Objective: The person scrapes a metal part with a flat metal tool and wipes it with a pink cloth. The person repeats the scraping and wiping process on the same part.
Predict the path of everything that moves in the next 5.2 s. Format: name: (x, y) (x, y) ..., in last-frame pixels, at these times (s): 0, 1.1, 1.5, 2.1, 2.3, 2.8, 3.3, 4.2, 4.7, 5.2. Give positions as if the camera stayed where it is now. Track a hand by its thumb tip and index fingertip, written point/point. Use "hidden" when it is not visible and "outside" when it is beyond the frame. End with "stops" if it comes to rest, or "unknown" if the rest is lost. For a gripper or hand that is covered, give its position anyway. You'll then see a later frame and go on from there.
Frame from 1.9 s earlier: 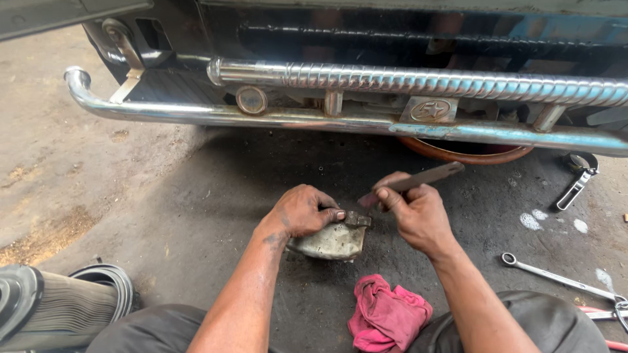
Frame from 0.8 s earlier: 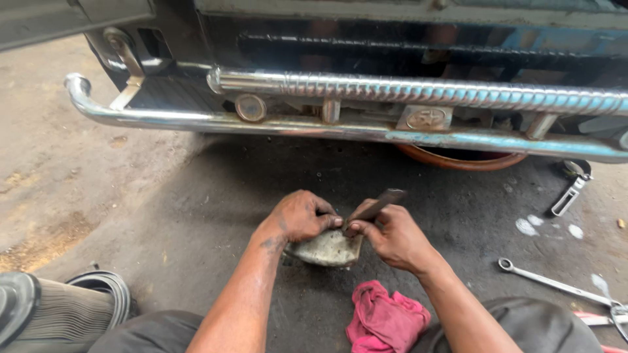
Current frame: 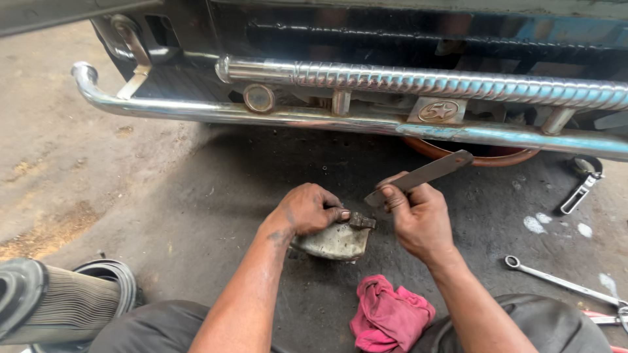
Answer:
flat metal scraper blade: (419, 177) (380, 199) (400, 190) (427, 178) (420, 188) (383, 198) (392, 205) (381, 220) (381, 217) (383, 214)
right hand: (384, 190)/(381, 192) (359, 217)/(356, 218) (371, 207)/(368, 210) (392, 189)/(386, 192) (404, 211)/(403, 195) (387, 214)/(384, 199) (407, 220)/(400, 208) (388, 232)/(382, 227) (386, 225)/(383, 220) (395, 228)/(389, 212)

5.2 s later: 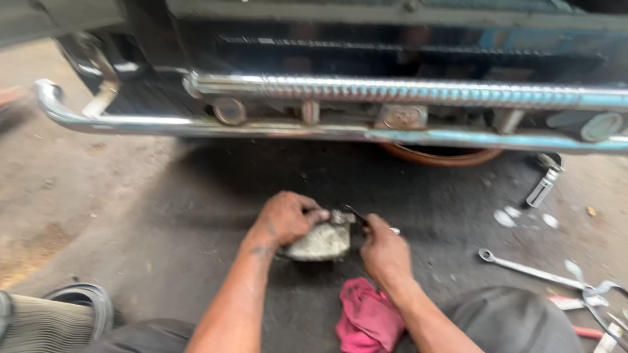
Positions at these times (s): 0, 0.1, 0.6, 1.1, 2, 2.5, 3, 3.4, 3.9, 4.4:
grimy metal housing: (320, 239) (318, 240) (321, 241) (322, 242) (334, 214) stops
flat metal scraper blade: (361, 219) (362, 211) (369, 207) (356, 216) (365, 202) (356, 210) (368, 196) (368, 194) (351, 208) (366, 199)
left hand: (328, 216)/(322, 215) (327, 215)/(323, 212) (328, 215)/(324, 212) (341, 226)/(329, 210) (330, 215)/(327, 216) (336, 214)/(334, 211) (341, 227)/(338, 216) (342, 224)/(338, 216) (337, 216)/(336, 214) (338, 219)/(337, 216)
right hand: (373, 231)/(367, 216) (377, 225)/(368, 210) (372, 220)/(370, 215) (355, 230)/(357, 228) (367, 201)/(368, 191) (356, 212)/(363, 202) (366, 193)/(371, 188) (367, 192)/(370, 189) (345, 214)/(350, 202) (364, 199)/(370, 194)

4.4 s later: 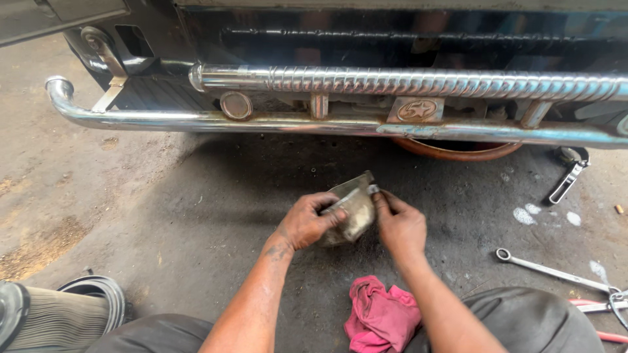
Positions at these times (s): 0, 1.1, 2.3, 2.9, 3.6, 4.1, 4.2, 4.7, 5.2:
grimy metal housing: (346, 211) (344, 204) (342, 229) (340, 232) (347, 228) (342, 229) (348, 229) (343, 230) (349, 226)
flat metal scraper blade: (377, 195) (369, 195) (361, 194) (359, 199) (379, 198) (365, 195) (380, 201) (361, 193) (405, 180)
right hand: (375, 194)/(380, 190) (369, 193)/(375, 188) (368, 202)/(372, 195) (363, 206)/(367, 194) (374, 195)/(381, 193) (366, 200)/(373, 191) (374, 197)/(382, 194) (371, 206)/(369, 195) (404, 184)/(407, 176)

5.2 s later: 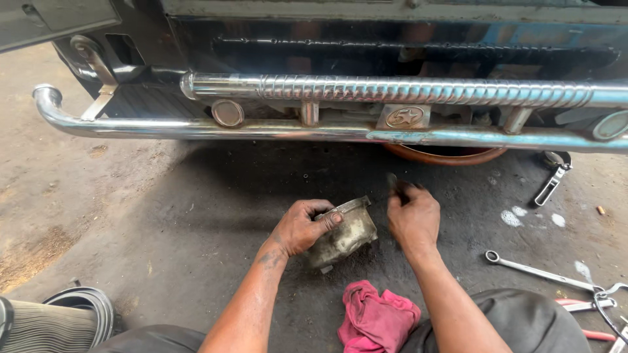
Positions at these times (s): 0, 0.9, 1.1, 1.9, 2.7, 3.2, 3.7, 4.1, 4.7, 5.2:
grimy metal housing: (341, 234) (341, 236) (336, 239) (338, 233) (341, 234) (328, 210) (338, 223) (318, 229) (341, 239) (330, 219)
flat metal scraper blade: (395, 188) (370, 202) (348, 213) (366, 212) (375, 213) (423, 236) stops
pink cloth: (378, 317) (378, 317) (378, 317) (378, 317) (378, 317) (379, 290) (367, 223) (353, 222) (373, 230) (360, 224)
left hand: (343, 218)/(338, 221) (341, 221)/(339, 224) (340, 219)/(338, 219) (335, 212)/(331, 220) (340, 218)/(337, 222) (315, 188)/(315, 200) (321, 195)/(319, 204) (315, 184)/(316, 192) (329, 210)/(331, 218) (347, 189)/(341, 207)
right hand: (394, 192)/(397, 184) (372, 201)/(373, 193) (358, 223)/(354, 214) (376, 221)/(360, 208) (376, 213)/(375, 205) (392, 278)/(378, 253) (374, 201)/(371, 188) (343, 224)/(344, 198) (366, 195)/(367, 195) (354, 225)/(364, 183)

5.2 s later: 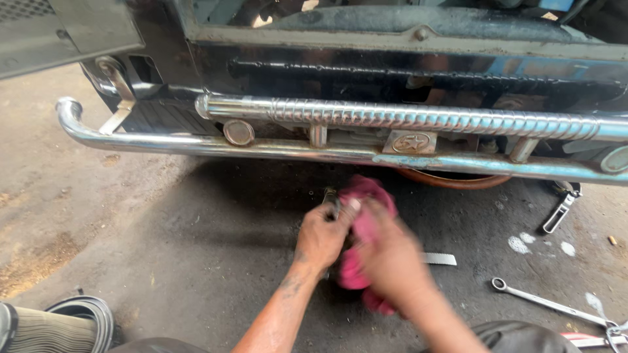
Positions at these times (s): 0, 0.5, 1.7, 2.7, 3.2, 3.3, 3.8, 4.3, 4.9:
grimy metal housing: (336, 235) (346, 239) (338, 246) (341, 252) (343, 253) (343, 248) (354, 252) stops
flat metal scraper blade: (428, 258) hidden (376, 223) (381, 230) (385, 238) (384, 234) (388, 239) (387, 241) (387, 230)
pink cloth: (365, 243) (395, 249) (343, 331) stops
left hand: (353, 207)/(347, 224) (340, 198)/(341, 212) (320, 229)/(312, 246) (331, 236)/(327, 247) (338, 238)/(330, 244) (338, 239)/(332, 244) (357, 253)/(351, 251) (361, 260)/(355, 258) (354, 264)/(355, 256)
right hand: (359, 243)/(370, 201) (413, 215)/(405, 189) (379, 221)/(380, 208) (370, 224)/(373, 219) (372, 224)/(377, 218) (369, 229)/(376, 223) (379, 236)/(384, 227) (379, 236)/(385, 227) (375, 230)/(381, 224)

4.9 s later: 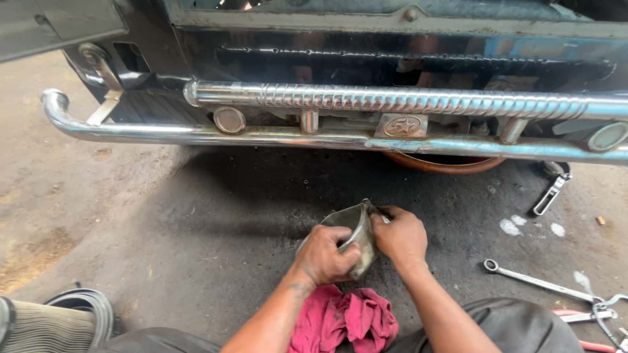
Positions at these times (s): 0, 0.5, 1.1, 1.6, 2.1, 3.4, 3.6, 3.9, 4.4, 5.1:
grimy metal housing: (352, 240) (347, 238) (346, 236) (349, 237) (340, 238) (345, 237) (343, 235) (345, 236) (333, 229) (336, 234)
flat metal scraper blade: (382, 217) (376, 214) (371, 208) (373, 206) (363, 210) (376, 206) (373, 206) (376, 209) (392, 226) (386, 216)
left hand: (350, 250)/(350, 243) (337, 231)/(337, 235) (344, 234)/(341, 236) (340, 219)/(340, 234) (332, 210)/(332, 235) (340, 214)/(340, 234) (341, 216)/(338, 233) (343, 218)/(333, 237) (346, 226)/(319, 215) (335, 221)/(335, 208)
right hand: (369, 216)/(375, 210) (363, 213)/(370, 212) (360, 206)/(365, 203) (360, 209)/(366, 208) (351, 215)/(359, 211) (375, 205)/(377, 196) (371, 211)/(374, 203) (374, 210)/(376, 203) (393, 203)/(411, 192) (392, 233)/(392, 222)

